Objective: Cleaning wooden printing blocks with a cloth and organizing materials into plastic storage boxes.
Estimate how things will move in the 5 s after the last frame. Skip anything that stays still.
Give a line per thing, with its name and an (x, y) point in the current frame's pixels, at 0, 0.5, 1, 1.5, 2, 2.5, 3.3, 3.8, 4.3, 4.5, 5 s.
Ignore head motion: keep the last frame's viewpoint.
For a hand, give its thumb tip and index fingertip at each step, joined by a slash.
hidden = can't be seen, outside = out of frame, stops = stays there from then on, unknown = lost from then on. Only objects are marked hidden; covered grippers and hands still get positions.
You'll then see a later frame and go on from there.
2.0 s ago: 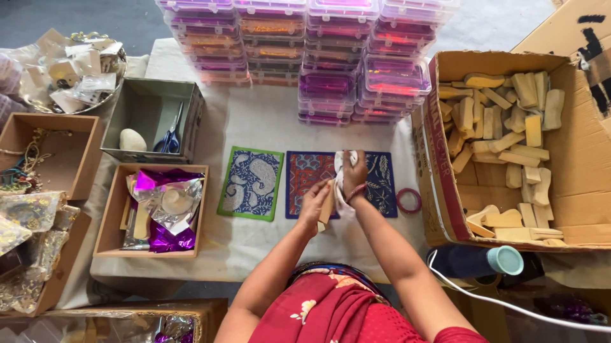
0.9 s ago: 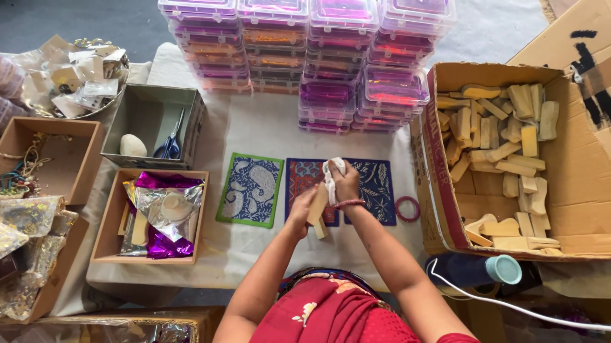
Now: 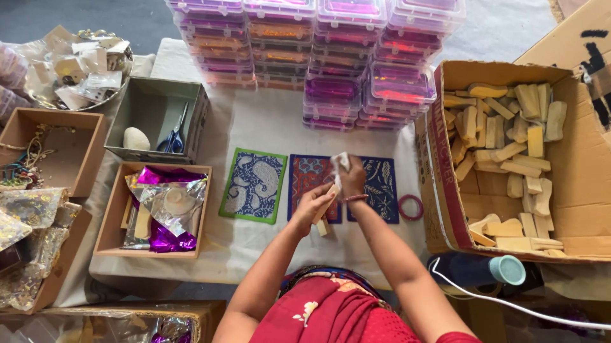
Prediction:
white cloth: (340, 169) (336, 183) (340, 174) (344, 177) (333, 191) (334, 200) (318, 191) (329, 194) (326, 190) (349, 172) (343, 172)
pale wooden block: (326, 203) (330, 203) (333, 197) (329, 210) (313, 187) (301, 195) stops
pale wooden block: (322, 227) (322, 227) (322, 227) (322, 227) (322, 227) (326, 204) hidden hidden hidden (321, 202) (331, 204)
left hand: (331, 194)/(334, 186) (327, 186)/(336, 192) (337, 198)/(336, 199) (331, 193)/(338, 195) (314, 183)/(308, 175) (317, 189)/(328, 190) (312, 188)/(323, 184) (330, 197)/(337, 196) (324, 190)/(329, 187) (321, 192)/(327, 191) (336, 195)/(342, 199)
right hand: (338, 160)/(338, 157) (334, 169)/(334, 168) (342, 163)/(340, 155) (341, 166)/(341, 163) (330, 180)/(331, 175) (328, 185)/(326, 185) (312, 187)/(313, 175) (328, 179)/(328, 173) (322, 182)/(324, 175) (353, 153)/(351, 152) (339, 173)/(339, 163)

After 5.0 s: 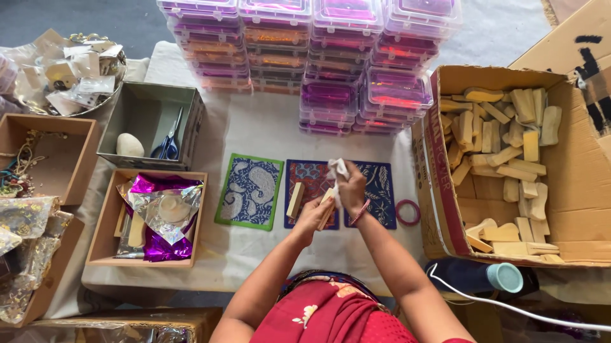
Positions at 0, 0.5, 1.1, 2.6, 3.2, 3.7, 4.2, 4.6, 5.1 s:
white cloth: (337, 175) (345, 177) (330, 194) (334, 176) (317, 193) (312, 193) (328, 207) (328, 206) (316, 207)
pale wooden block: (295, 200) (295, 200) (295, 200) (322, 203) hidden hidden (309, 208) (314, 206) (311, 186)
pale wooden block: (326, 209) (328, 204) (317, 199) (331, 211) hidden hidden (324, 197) (320, 207) (317, 185)
left hand: (331, 199)/(336, 203) (332, 200)/(332, 190) (310, 187)/(318, 185) (318, 188)/(322, 181) (314, 192)/(322, 188) (307, 190)/(321, 186) (307, 199)/(310, 194) (313, 198)/(314, 196) (306, 189)/(318, 186)
right hand: (333, 177)/(333, 166) (344, 169)/(342, 169) (335, 182)/(331, 179) (333, 174)/(330, 161) (317, 187)/(325, 171) (312, 191)/(321, 172) (326, 216)/(333, 190) (328, 208)/(326, 188) (317, 200)/(316, 187)

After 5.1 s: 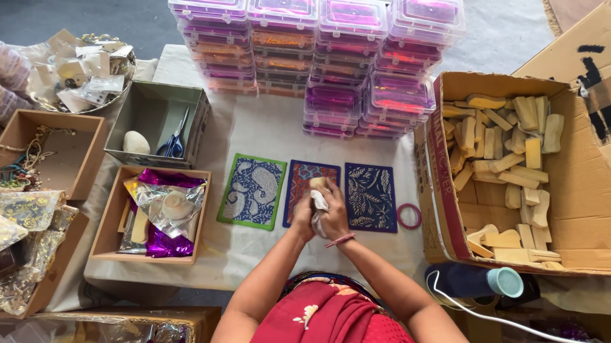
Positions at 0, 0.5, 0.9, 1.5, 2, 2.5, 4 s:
white cloth: (319, 207) (309, 181) (317, 179) (325, 185) (308, 203) (313, 204) (326, 180)
pale wooden block: (315, 186) (311, 192) (308, 198) (317, 213) (309, 197) (301, 182) hidden
pale wooden block: (321, 185) (316, 193) (312, 200) (322, 215) (315, 198) (308, 181) hidden
left hand: (310, 189)/(321, 186) (306, 183)/(323, 177) (301, 183)/(313, 177) (323, 197)/(326, 192) (319, 187)/(330, 182) (304, 183)/(296, 171) (317, 192)/(326, 183)
right hand: (321, 201)/(320, 187) (301, 201)/(303, 183) (319, 184)/(318, 180) (322, 181)/(322, 176) (307, 204)/(306, 191) (313, 206)/(317, 188) (337, 172)/(339, 165)

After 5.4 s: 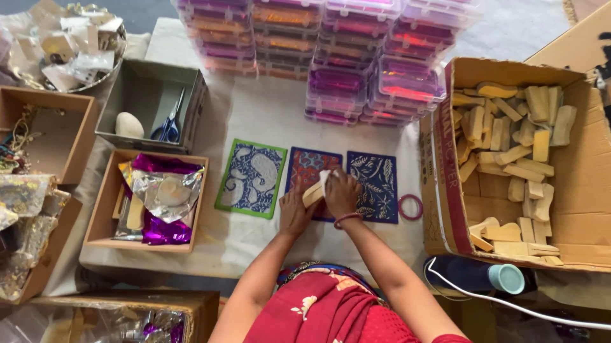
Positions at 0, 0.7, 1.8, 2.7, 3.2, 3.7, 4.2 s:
white cloth: (326, 179) (321, 192) (308, 195) (317, 190) (312, 181) (303, 193) (307, 182)
pale wooden block: (311, 192) hidden (306, 207) (297, 186) (293, 184) (289, 197) (289, 197)
pale wooden block: (315, 197) hidden (328, 195) hidden hidden hidden hidden
left hand: (317, 204)/(296, 177) (316, 216)/(313, 187) (296, 187)/(301, 179) (305, 189)/(285, 173) (306, 191)/(296, 175) (285, 181)/(297, 173) (289, 179)/(312, 171)
right hand: (323, 186)/(323, 179) (323, 201)/(321, 183) (308, 205)/(309, 192) (319, 204)/(311, 186) (312, 193)/(314, 173) (309, 201)/(307, 188) (309, 197)/(308, 181)

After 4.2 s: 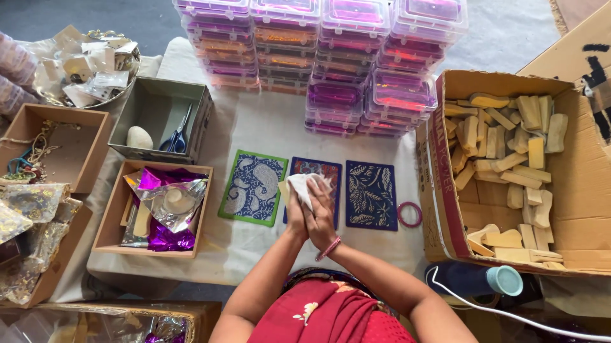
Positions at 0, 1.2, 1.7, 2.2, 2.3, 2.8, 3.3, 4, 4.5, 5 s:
white cloth: (305, 187) (338, 179) (321, 186) (308, 188) (315, 189) (340, 187) (313, 204) (313, 206) (294, 198) (324, 207)
pale wooden block: (284, 191) (284, 191) (284, 191) (284, 191) (284, 191) (284, 191) (301, 186) (300, 182) (298, 177) (299, 206)
pale wooden block: hidden (323, 204) (317, 209) (324, 200) (325, 198) (331, 189) (327, 186) (322, 181) (309, 181) (316, 213)
left hand: (289, 185)/(311, 178) (326, 199)/(329, 186) (318, 191)/(319, 182) (305, 183)/(321, 181) (315, 192)/(325, 187) (322, 197)/(324, 186) (302, 191)/(301, 180) (308, 189)/(314, 179) (291, 187)/(300, 173) (301, 203)/(301, 195)
right hand: (308, 201)/(307, 185) (334, 173)/(336, 166) (320, 186)/(321, 178) (306, 200)/(307, 187) (306, 198)/(308, 185) (328, 186)/(335, 170) (307, 200)/(311, 184) (306, 200)/(304, 187) (293, 214)/(288, 200) (316, 206)/(322, 198)

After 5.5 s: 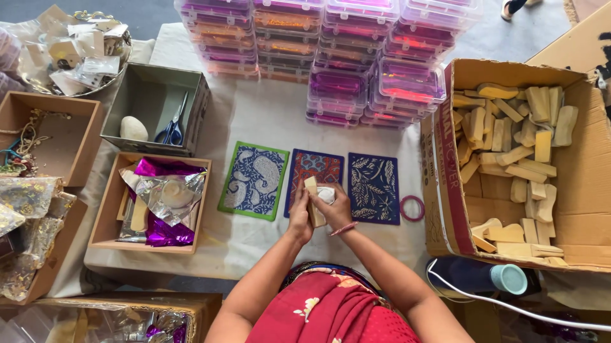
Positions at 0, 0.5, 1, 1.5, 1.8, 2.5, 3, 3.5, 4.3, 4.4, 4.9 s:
white cloth: (326, 194) (322, 176) (328, 175) (335, 194) (328, 180) (327, 194) (347, 176) (338, 178) (348, 176) (354, 182) (343, 196)
pale wooden block: (311, 201) (314, 213) (318, 209) (322, 212) (316, 197) (310, 189) (333, 192) (320, 193) (330, 207) (326, 203) (336, 207)
pale wooden block: (317, 203) (320, 213) (322, 208) (325, 210) (318, 195) (313, 185) (331, 199) (323, 191) (332, 207) (330, 202) (337, 209)
left hand: (304, 191)/(302, 179) (310, 185)/(320, 178) (313, 190)/(324, 186) (323, 197)/(331, 193) (306, 182)/(320, 176) (305, 181)/(288, 165) (326, 193)/(336, 179) (310, 185)/(321, 173) (321, 197)/(333, 190) (316, 193)/(327, 185) (328, 198)/(337, 192)
right hand: (312, 198)/(318, 186) (318, 182)/(323, 163) (323, 171)/(323, 159) (322, 176)/(313, 182) (321, 186)/(324, 169) (317, 201)/(318, 183) (344, 175)/(352, 159) (340, 180)/(344, 163) (334, 170)/(339, 170) (358, 162)/(355, 170) (332, 175)/(327, 182)

